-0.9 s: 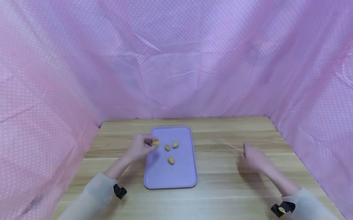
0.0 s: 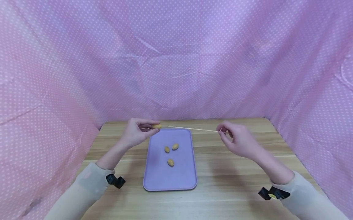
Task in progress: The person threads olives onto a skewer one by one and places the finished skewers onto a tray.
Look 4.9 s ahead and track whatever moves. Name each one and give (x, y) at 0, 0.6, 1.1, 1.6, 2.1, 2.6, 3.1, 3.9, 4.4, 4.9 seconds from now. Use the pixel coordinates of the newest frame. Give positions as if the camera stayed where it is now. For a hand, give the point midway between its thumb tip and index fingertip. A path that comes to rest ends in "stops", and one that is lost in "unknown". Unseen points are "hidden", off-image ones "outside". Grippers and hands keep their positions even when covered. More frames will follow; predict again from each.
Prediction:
thin wooden skewer: (203, 130) (196, 131) (195, 129) (195, 129) (195, 131) (192, 133) (188, 132) (184, 133) stops
yellow olive: (157, 126) (161, 128) (160, 127) (159, 127) (160, 129) (163, 131) (163, 131) (167, 131) (171, 131) (174, 131)
left hand: (157, 128) (161, 130) (160, 129) (160, 129) (161, 131) (163, 133) (163, 134) (167, 133) (170, 134) (173, 134)
right hand: (219, 133) (213, 132) (214, 132) (214, 131) (213, 132) (210, 135) (206, 133) (202, 134) (200, 135) (199, 135)

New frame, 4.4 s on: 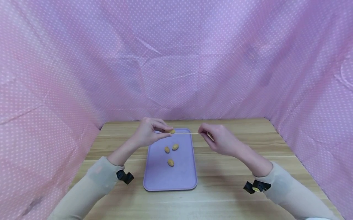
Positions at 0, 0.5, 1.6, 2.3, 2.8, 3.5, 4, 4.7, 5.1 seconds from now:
thin wooden skewer: (183, 133) (182, 134) (178, 134) (178, 135) (178, 134) (178, 134) (185, 129) (205, 129) (208, 133)
yellow olive: (171, 131) (174, 132) (180, 133) (185, 134) (186, 133) (189, 134) (193, 130) (213, 129) (216, 132)
left hand: (170, 134) (174, 134) (180, 135) (185, 136) (187, 135) (190, 136) (189, 131) (163, 129) (165, 147)
right hand: (200, 135) (199, 136) (194, 137) (194, 138) (193, 136) (193, 136) (199, 137) (222, 136) (225, 139)

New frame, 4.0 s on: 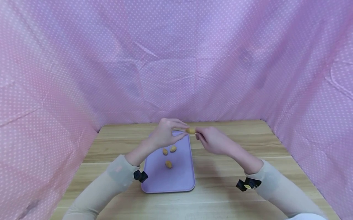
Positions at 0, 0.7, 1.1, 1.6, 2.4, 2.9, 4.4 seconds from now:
thin wooden skewer: (183, 130) (202, 130) (205, 134) (206, 138) (199, 137) stops
yellow olive: (191, 131) (211, 130) (213, 133) (213, 137) (210, 136) stops
yellow olive: (165, 152) (165, 152) (165, 152) (165, 151) (164, 132) (164, 129) (167, 130)
left hand: (187, 132) (161, 130) (163, 148) (165, 154) (165, 135) stops
right hand: (197, 138) (219, 137) (222, 140) (221, 143) (219, 143) stops

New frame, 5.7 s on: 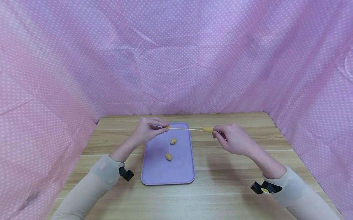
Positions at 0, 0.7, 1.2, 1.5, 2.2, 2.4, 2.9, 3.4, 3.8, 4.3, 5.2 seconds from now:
thin wooden skewer: (196, 130) (196, 128) (194, 127) (193, 129) (190, 129) (188, 129) (185, 130) (183, 128) (185, 126) (199, 128) (207, 127)
yellow olive: (208, 130) (209, 128) (207, 126) (205, 127) (202, 128) (200, 128) (197, 129) (196, 128) (197, 127) (211, 127) (218, 127)
yellow olive: (167, 127) (168, 126) (170, 126) (173, 129) (178, 128) (180, 128) (183, 128) (185, 126) (186, 123) (200, 125) (207, 124)
left hand: (166, 129) (165, 126) (168, 128) (171, 130) (176, 130) (178, 130) (183, 129) (185, 129) (187, 124) (158, 115) (174, 142)
right hand: (214, 137) (216, 135) (214, 134) (213, 134) (210, 135) (208, 135) (204, 135) (201, 135) (203, 133) (218, 134) (225, 134)

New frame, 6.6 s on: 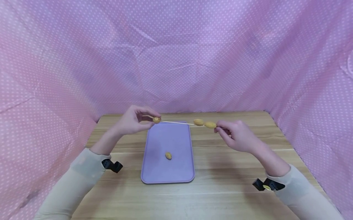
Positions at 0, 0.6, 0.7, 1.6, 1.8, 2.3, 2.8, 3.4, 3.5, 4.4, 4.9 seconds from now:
thin wooden skewer: (195, 124) (194, 125) (194, 125) (193, 126) (193, 125) (192, 125) (192, 125) (190, 127) (190, 127) (188, 128) (186, 129)
yellow olive: (210, 125) (209, 125) (209, 125) (208, 126) (208, 126) (208, 125) (207, 125) (206, 126) (206, 127) (203, 128) (201, 129)
yellow olive: (199, 122) (197, 122) (197, 123) (197, 123) (197, 123) (196, 122) (196, 122) (194, 124) (193, 125) (191, 125) (190, 127)
yellow olive: (157, 120) (158, 122) (159, 122) (159, 123) (159, 121) (162, 122) (163, 123) (164, 126) (164, 127) stops
left hand: (155, 122) (158, 123) (159, 123) (158, 125) (158, 123) (160, 124) (161, 125) (161, 129) (161, 129) (164, 130) (164, 131)
right hand: (217, 132) (215, 132) (215, 133) (214, 133) (214, 133) (214, 132) (214, 131) (212, 132) (212, 132) (209, 133) (207, 134)

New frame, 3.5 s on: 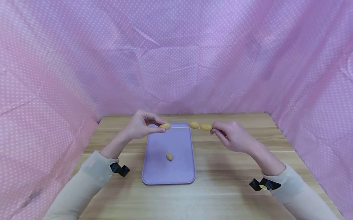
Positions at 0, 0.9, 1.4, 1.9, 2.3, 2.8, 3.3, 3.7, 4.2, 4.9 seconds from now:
thin wooden skewer: (190, 128) (188, 128) (187, 130) (186, 130) (186, 129) (186, 131) (185, 131) stops
yellow olive: (206, 127) (204, 128) (202, 129) (201, 129) (201, 129) (201, 130) (200, 131) stops
yellow olive: (194, 125) (192, 126) (190, 127) (190, 127) (190, 127) (190, 128) (188, 129) stops
yellow olive: (165, 126) (166, 128) (167, 128) (169, 128) (169, 129) (171, 129) (172, 130) (172, 130) stops
left hand: (163, 129) (165, 130) (165, 131) (166, 132) (167, 132) (169, 133) (170, 134) (170, 133) stops
right hand: (212, 133) (210, 134) (208, 134) (207, 135) (207, 135) (207, 136) (206, 137) stops

